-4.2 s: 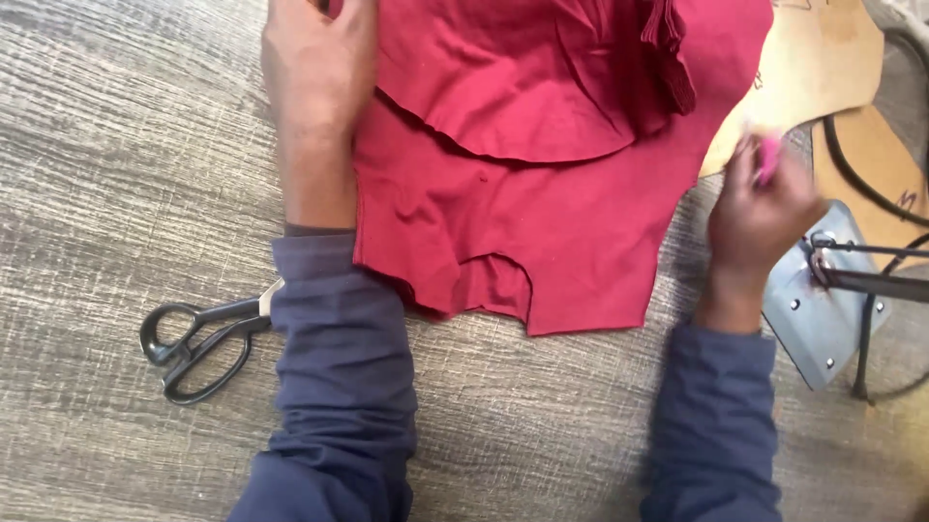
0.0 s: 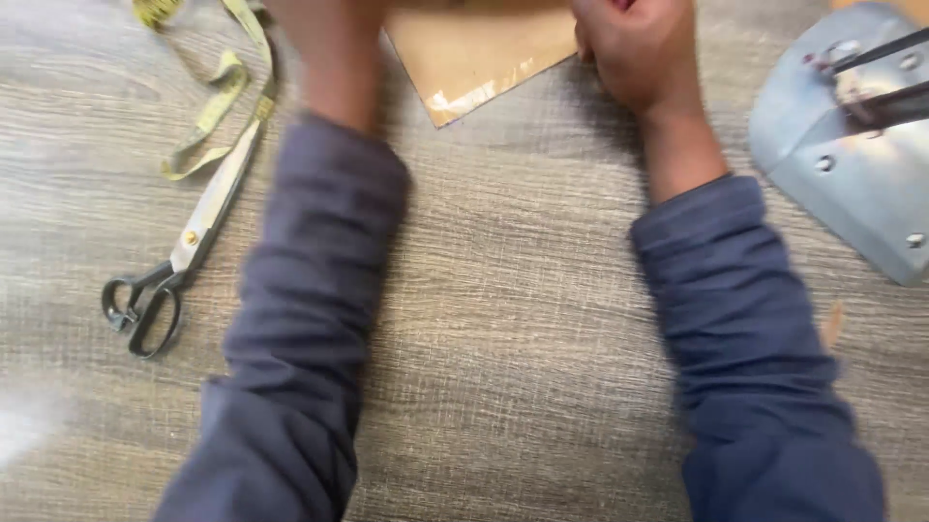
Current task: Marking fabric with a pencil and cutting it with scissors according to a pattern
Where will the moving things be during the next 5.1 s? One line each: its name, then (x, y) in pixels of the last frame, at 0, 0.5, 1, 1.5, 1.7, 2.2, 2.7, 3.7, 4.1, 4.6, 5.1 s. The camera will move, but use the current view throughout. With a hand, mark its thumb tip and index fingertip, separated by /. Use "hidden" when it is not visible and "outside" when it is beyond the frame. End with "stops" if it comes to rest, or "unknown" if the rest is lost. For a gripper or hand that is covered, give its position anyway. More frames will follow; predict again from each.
pink pencil: (624, 4) (759, 465) outside outside outside outside outside outside outside outside outside
small cardboard sleeve pattern marked XL Kids: hidden outside outside outside outside outside outside outside outside outside (922, 484)
left hand: outside (629, 270)/(592, 214) (566, 318)/(530, 257) (587, 351)/(540, 304) (642, 410)/(605, 373) outside/(883, 459) outside outside outside outside outside
right hand: outside/(597, 43) (729, 448)/(714, 477) outside outside outside outside outside outside outside outside outside

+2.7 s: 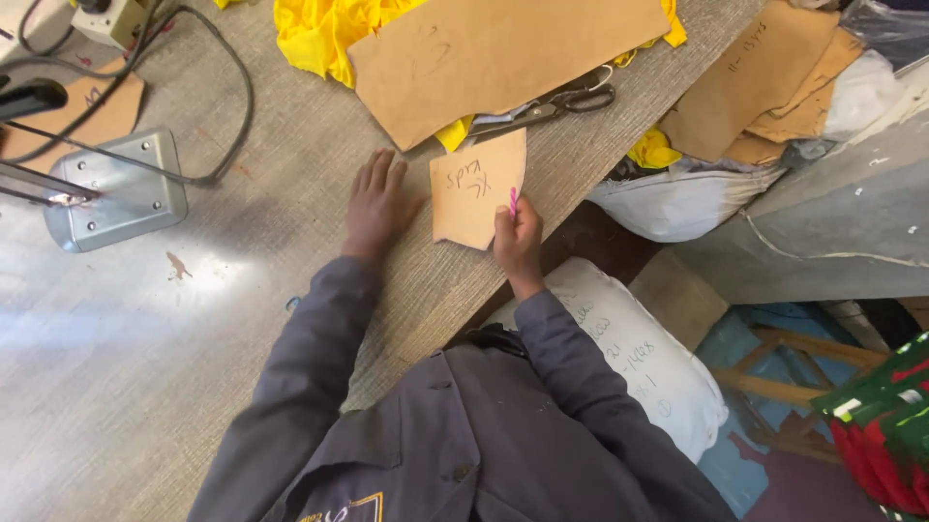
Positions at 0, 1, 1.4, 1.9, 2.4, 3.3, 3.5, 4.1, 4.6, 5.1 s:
pink pencil: (514, 203) (526, 210) (521, 208) (520, 206) (575, 205) (521, 208) (481, 195) (434, 216) (517, 198) (491, 234)
small cardboard sleeve pattern marked XL Kids: (478, 188) (476, 193) (473, 190) (476, 189) (504, 221) (459, 240) (418, 231) (373, 251) hidden hidden
large folded cardboard bodice pattern: (505, 55) (505, 55) (510, 36) (506, 20) (482, 100) (438, 162) (388, 169) (395, 187) (397, 216) (404, 213)
left hand: (425, 196)/(404, 160) (421, 135)/(414, 117) (408, 133)/(402, 108) (404, 94)/(398, 100) (380, 183)/(381, 186) (267, 279)/(274, 280) (208, 283)/(220, 279) (182, 350)/(208, 347) (255, 296)/(257, 285) (371, 251)/(336, 227)
right hand: (505, 209)/(499, 213) (516, 213)/(512, 222) (512, 212)/(508, 219) (511, 210)/(507, 215) (542, 222)/(536, 195) (500, 219)/(499, 222) (459, 209)/(455, 215) (413, 234)/(404, 233) (487, 214)/(479, 202) (480, 252)/(481, 226)

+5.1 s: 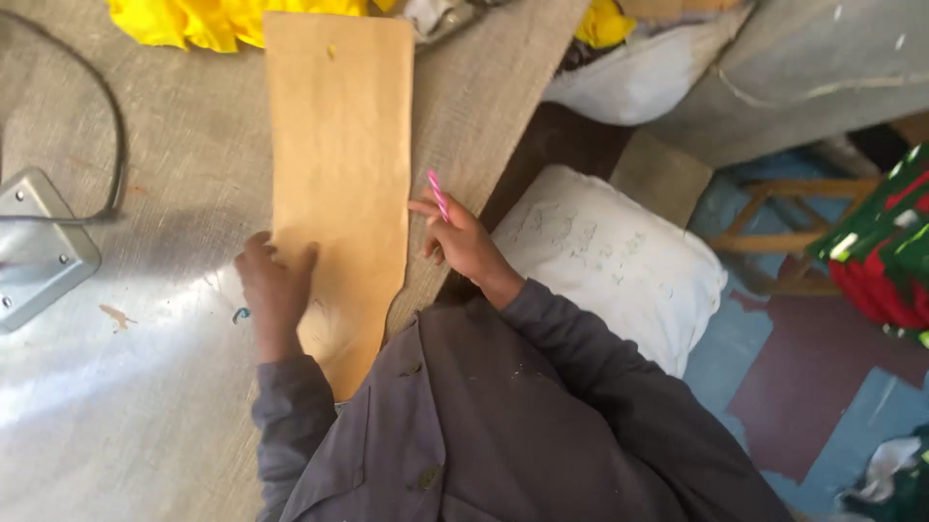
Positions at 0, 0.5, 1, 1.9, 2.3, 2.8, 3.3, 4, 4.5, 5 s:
pink pencil: (438, 197) (365, 260) (384, 274) (422, 233) (458, 204) (463, 211) (452, 208) (462, 207) (548, 282) hidden
large folded cardboard bodice pattern: (340, 196) (275, 217) (252, 216) stops
left hand: (315, 252)/(267, 238) (358, 325)/(307, 273) (325, 272)/(282, 245) (308, 264)/(271, 249) (298, 263)/(261, 251) (299, 264)/(262, 251) (299, 261)/(266, 250) (291, 261)/(269, 249) (289, 260)/(263, 250) (276, 262)/(263, 255)
right hand: (431, 223)/(426, 190) (382, 279)/(361, 269) (378, 271)/(369, 274) (407, 240)/(411, 260) (442, 217)/(427, 236) (448, 215)/(432, 232) (438, 212)/(430, 229) (447, 208)/(439, 227) (515, 305)/(521, 313) (511, 319)/(512, 323)

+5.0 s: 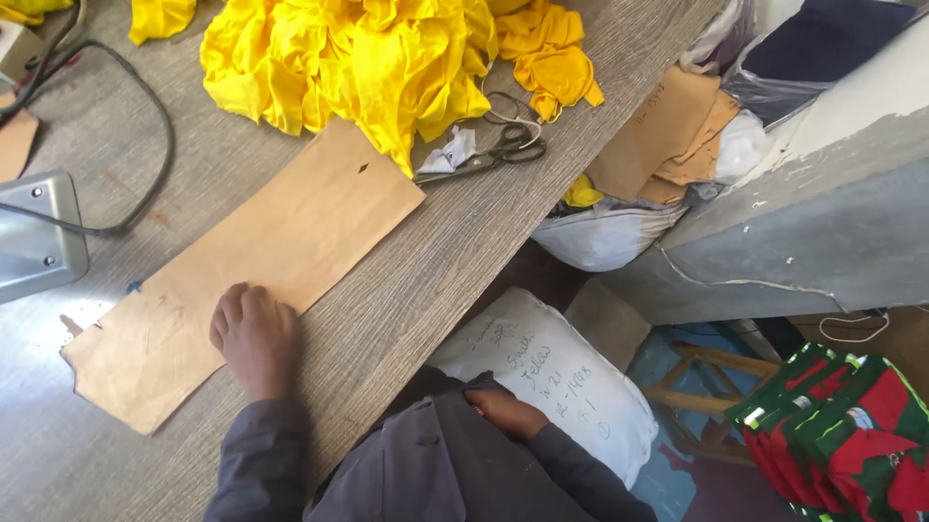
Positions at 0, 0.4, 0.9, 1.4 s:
left hand: (278, 308)/(268, 298) (287, 305)/(274, 294) (304, 300)/(297, 288) (487, 335)/(479, 300)
right hand: (470, 413)/(469, 418) (478, 405)/(482, 413) (503, 400)/(493, 403) (514, 363)/(513, 359)

